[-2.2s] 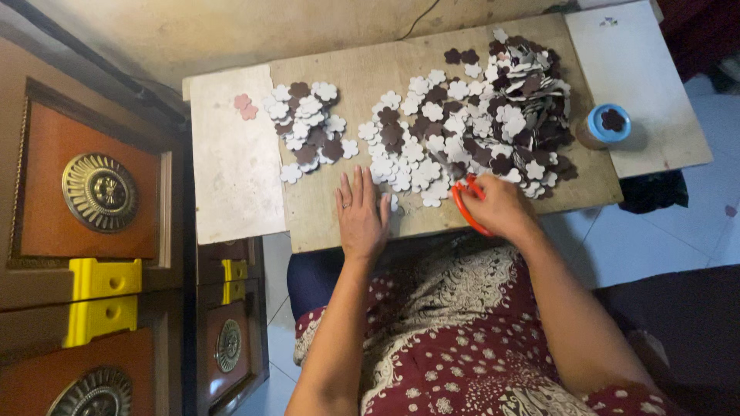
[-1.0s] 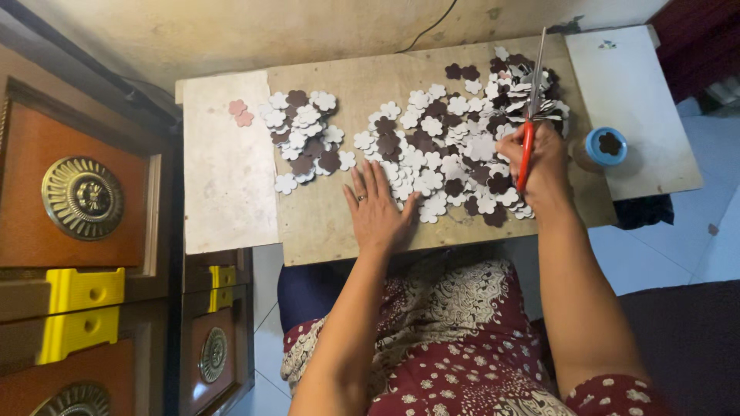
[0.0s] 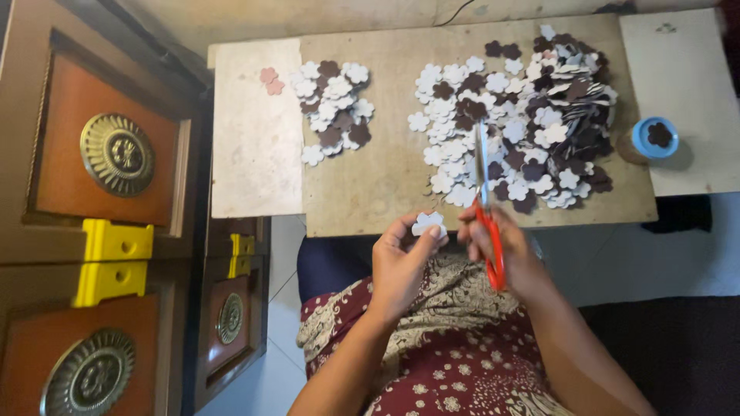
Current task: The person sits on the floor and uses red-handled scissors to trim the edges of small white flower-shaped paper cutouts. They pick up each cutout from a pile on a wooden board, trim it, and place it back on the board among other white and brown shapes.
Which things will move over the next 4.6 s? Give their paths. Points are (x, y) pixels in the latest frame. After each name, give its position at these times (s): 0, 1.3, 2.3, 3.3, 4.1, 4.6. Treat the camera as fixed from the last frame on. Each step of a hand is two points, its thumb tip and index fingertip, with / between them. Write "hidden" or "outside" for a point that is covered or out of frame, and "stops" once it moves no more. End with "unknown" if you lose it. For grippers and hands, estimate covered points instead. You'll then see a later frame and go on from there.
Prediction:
red-handled scissors: (486, 217) (480, 315) (477, 316) (478, 317) (478, 303) (487, 294)
white flower-shaped cutout: (429, 224) (440, 278) (436, 276) (439, 278) (439, 254) (455, 248)
left hand: (435, 228)/(434, 213) (441, 279)/(443, 264) (440, 279)/(430, 246) (444, 281)/(425, 242) (440, 258)/(429, 232) (462, 254)/(456, 243)
right hand: (471, 223)/(461, 219) (477, 335)/(458, 302) (477, 336)/(455, 314) (482, 336)/(456, 300) (481, 319)/(461, 318) (488, 313)/(460, 289)

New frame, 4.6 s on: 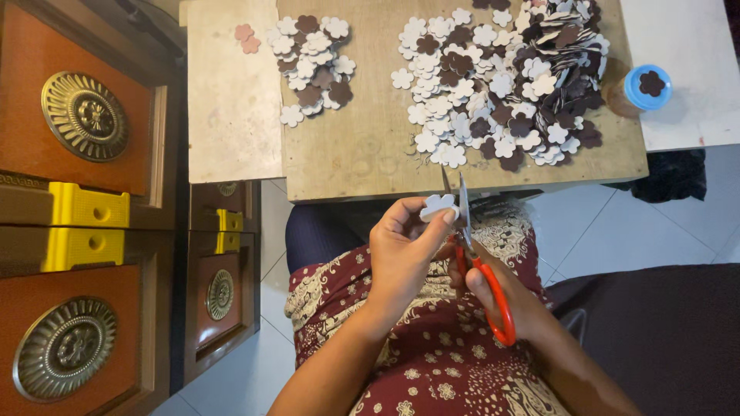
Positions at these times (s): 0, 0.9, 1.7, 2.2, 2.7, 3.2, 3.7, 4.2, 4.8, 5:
white flower-shaped cutout: (439, 209) (431, 209) (437, 215) (435, 217) (440, 223) (457, 236) (455, 236) (456, 237) (447, 239) (447, 240)
left hand: (446, 215)/(441, 205) (433, 218)/(425, 198) (434, 222)/(429, 203) (432, 222)/(419, 195) (440, 228)/(430, 199) (446, 236)/(448, 240) (448, 235)/(445, 235) (450, 236)/(445, 236) (440, 237)/(441, 225) (440, 238)/(440, 225)
right hand: (473, 273)/(447, 254) (479, 280)/(457, 288) (473, 283)/(443, 278) (476, 286)/(458, 292) (475, 283)/(444, 275) (487, 284)/(444, 278) (485, 292)/(451, 274) (480, 288)/(452, 281) (483, 293)/(445, 268) (481, 294)/(445, 267)

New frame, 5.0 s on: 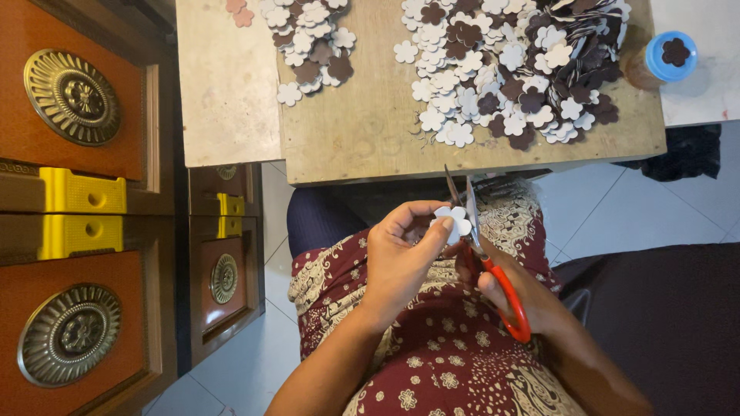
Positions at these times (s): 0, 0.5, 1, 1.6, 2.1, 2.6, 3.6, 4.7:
white flower-shaped cutout: (453, 223) (453, 223) (451, 222) (436, 221) (426, 216) (427, 213) stops
left hand: (446, 221)/(446, 208) (447, 221)/(449, 209) (444, 220)/(445, 206) (431, 215)/(432, 198) (422, 210)/(419, 192) (433, 215)/(423, 183) (436, 216)/(423, 187) (425, 210)/(424, 191)
right hand: (489, 278)/(451, 250) (486, 278)/(455, 251) (487, 276)/(458, 253) (484, 278)/(460, 273) (486, 275)/(471, 282) (482, 278)/(453, 244) (482, 278)/(462, 276) (490, 264)/(452, 254)

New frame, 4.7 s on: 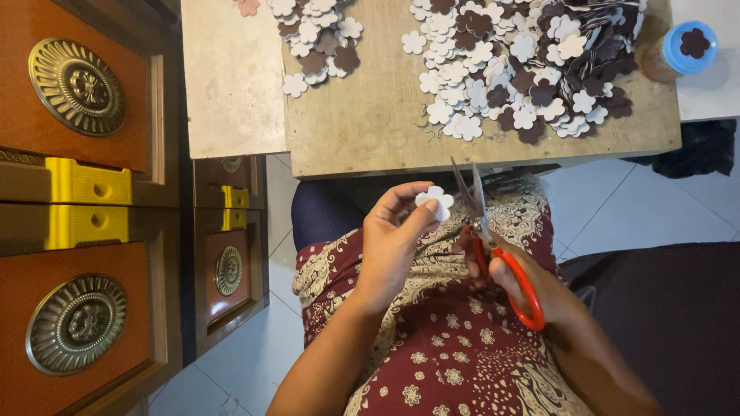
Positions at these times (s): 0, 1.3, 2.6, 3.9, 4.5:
white flower-shaped cutout: (435, 203) (441, 220) (451, 217) (472, 222) (467, 220)
left hand: (431, 204)/(430, 185) (442, 216)/(427, 200) (445, 211)/(441, 197) (466, 224)/(464, 220) (463, 222)/(462, 208)
right hand: (497, 260)/(457, 249) (494, 278)/(462, 257) (494, 277)/(463, 266) stops

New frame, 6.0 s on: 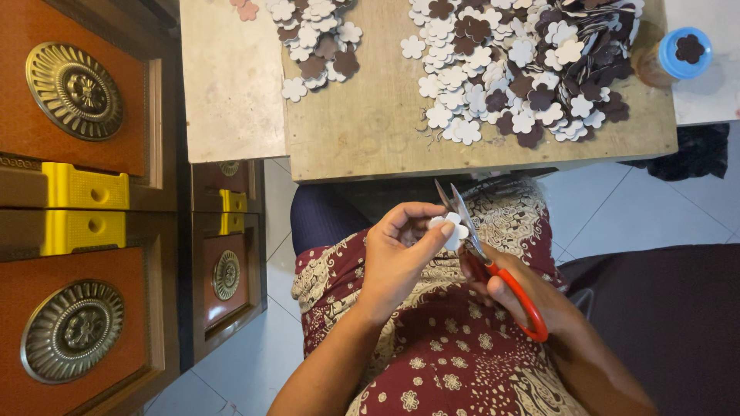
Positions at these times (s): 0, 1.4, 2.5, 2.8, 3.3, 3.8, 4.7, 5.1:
white flower-shaped cutout: (450, 230) (440, 221) (441, 214) (440, 213) (436, 209) (432, 206) (439, 210) (446, 212)
left hand: (445, 228)/(441, 211) (442, 221)/(424, 189) (445, 221)/(427, 190) (444, 221)/(424, 188) (437, 219)/(416, 185) (429, 214)/(408, 181) (435, 215)/(418, 186) (442, 216)/(435, 200)
right hand: (497, 283)/(462, 262) (494, 281)/(461, 269) (487, 277)/(455, 260) (491, 278)/(459, 266) (489, 281)/(466, 276) (487, 280)/(472, 283) (488, 281)/(469, 279) (492, 276)/(462, 270)

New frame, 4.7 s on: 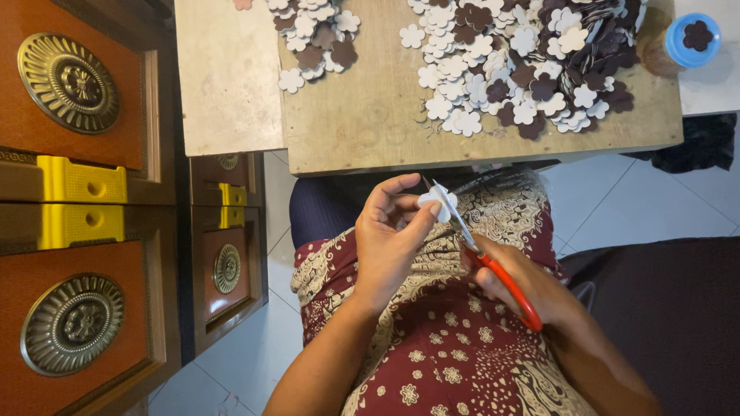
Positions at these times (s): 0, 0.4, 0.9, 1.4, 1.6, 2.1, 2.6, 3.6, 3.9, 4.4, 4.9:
red-handled scissors: (481, 254) (484, 251) (489, 248) (486, 248) (487, 248) (480, 244) stops
white flower-shaped cutout: (438, 203) (446, 205) (464, 212) (461, 211) (460, 210) (451, 205) (457, 207) (447, 201) (441, 200) (436, 200) (431, 202)
left hand: (434, 208)/(417, 179) (441, 210)/(435, 193) (454, 217)/(454, 212) (453, 216)/(451, 211) (451, 215)/(448, 209) (447, 203)/(444, 195) (454, 203)/(450, 195) (449, 197)/(449, 187) (445, 196)/(444, 182) (442, 200)/(430, 176) (435, 202)/(423, 174)
right hand: (488, 275)/(469, 273) (491, 270)/(462, 263) (505, 269)/(467, 266) (493, 270)/(457, 247) (496, 272)/(464, 257) (486, 268)/(464, 258) (488, 260)/(457, 241) (486, 259)/(458, 214) (490, 259)/(455, 226) (487, 264)/(464, 222) (486, 265)/(463, 236)

